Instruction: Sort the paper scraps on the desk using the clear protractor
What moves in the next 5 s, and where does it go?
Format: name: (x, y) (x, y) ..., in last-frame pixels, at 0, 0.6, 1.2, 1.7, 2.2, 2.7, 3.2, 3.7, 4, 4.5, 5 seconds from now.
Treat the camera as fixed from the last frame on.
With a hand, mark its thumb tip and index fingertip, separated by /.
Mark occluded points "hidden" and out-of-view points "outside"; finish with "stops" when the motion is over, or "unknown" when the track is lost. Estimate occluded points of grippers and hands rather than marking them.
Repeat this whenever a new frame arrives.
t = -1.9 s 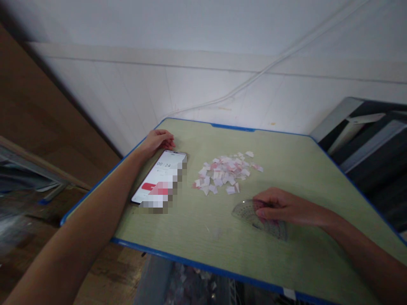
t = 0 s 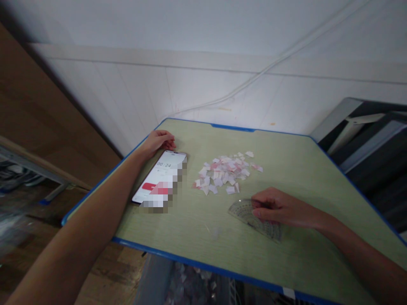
clear plastic protractor: (256, 219) (256, 209) (252, 220) (220, 234) (213, 242) (208, 249) (207, 251) (209, 256) (209, 257) (221, 226) (253, 189)
translucent scrap: (214, 231) (214, 231) (214, 231) (206, 239) (201, 253) (197, 266) hidden hidden hidden hidden hidden
right hand: (250, 212)/(269, 218) (249, 205)/(262, 216) (248, 213)/(266, 219) (222, 228)/(234, 237) (216, 240)/(230, 247) (212, 249)/(223, 251) (211, 250)/(222, 255) (210, 256)/(223, 260) (209, 259)/(225, 262) (227, 221)/(232, 234) (250, 193)/(256, 190)

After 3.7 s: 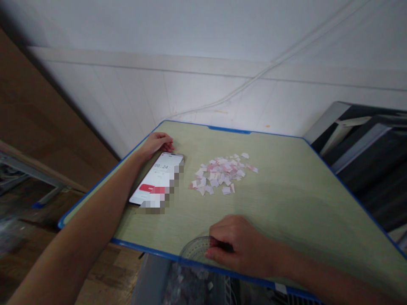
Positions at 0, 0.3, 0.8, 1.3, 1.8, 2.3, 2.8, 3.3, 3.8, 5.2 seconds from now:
clear plastic protractor: (205, 255) (205, 256) (216, 225) (248, 190) (252, 182) (252, 186) (253, 183) (255, 188) (255, 189) (256, 192)
pink paper scrap: hidden hidden hidden hidden hidden hidden hidden (235, 208) (230, 198) (231, 196)
right hand: (206, 255)/(219, 259) (205, 258)/(221, 261) (222, 220)/(227, 233) (245, 193)/(251, 190) (249, 186)/(254, 184) (248, 189)/(255, 188) (250, 186)/(257, 186) (253, 191)/(260, 191) (252, 191)/(259, 193) (254, 193)/(262, 194)

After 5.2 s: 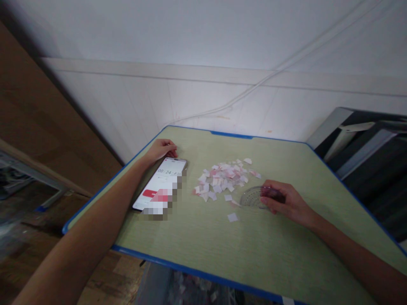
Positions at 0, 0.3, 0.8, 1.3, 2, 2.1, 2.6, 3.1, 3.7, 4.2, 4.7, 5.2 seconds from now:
clear plastic protractor: (259, 198) (260, 199) (260, 195) (261, 193) (261, 191) (260, 192) (265, 198) (258, 199) (249, 197) stops
right hand: (257, 200)/(265, 201) (258, 200)/(266, 201) (258, 195)/(267, 198) (258, 194)/(268, 196) (257, 191)/(268, 195) (257, 192)/(269, 195) (263, 197)/(272, 198) (256, 199)/(263, 202) (249, 198)/(256, 202) stops

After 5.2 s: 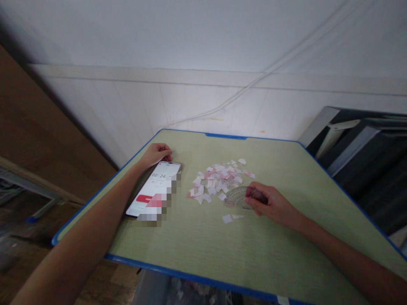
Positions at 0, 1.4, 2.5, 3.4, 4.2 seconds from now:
clear plastic protractor: (244, 197) (254, 203) (252, 200) (250, 215) (238, 222)
white square paper scrap: (227, 219) (227, 219) (227, 219) (229, 216) (211, 235)
right hand: (244, 200)/(250, 203) (251, 205)/(257, 204) (252, 200)/(260, 204) (250, 217)/(258, 225) (240, 225)/(242, 232)

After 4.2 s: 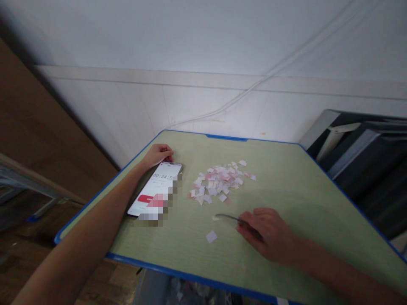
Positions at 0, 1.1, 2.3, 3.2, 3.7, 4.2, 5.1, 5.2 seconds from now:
clear plastic protractor: (238, 224) (244, 232) (230, 275) (280, 248) (296, 288) (253, 205) (246, 215) (251, 208)
white square paper scrap: (211, 236) (211, 236) (204, 276) hidden hidden hidden hidden hidden
right hand: (240, 227)/(242, 233) (245, 233)/(243, 239) (233, 279)/(226, 283) (286, 251)/(291, 253) (301, 296)/(316, 299) (250, 203)/(254, 208) (242, 214)/(245, 219) (245, 205)/(247, 209)

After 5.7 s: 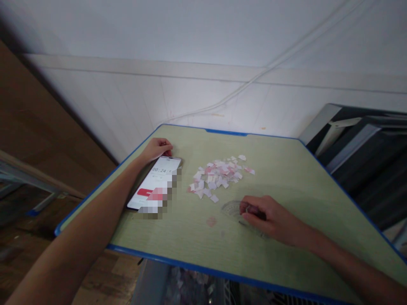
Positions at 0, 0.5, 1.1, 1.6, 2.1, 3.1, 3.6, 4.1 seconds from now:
clear plastic protractor: (244, 217) (240, 213) (212, 258) (230, 208) (247, 189) (238, 200) (236, 197) (236, 204)
right hand: (244, 214)/(248, 222) (238, 212)/(239, 216) (218, 264)/(215, 265) (233, 207)/(235, 217) (248, 186)/(254, 195) (239, 198)/(245, 206) (236, 195)/(242, 203) (237, 202)/(244, 209)

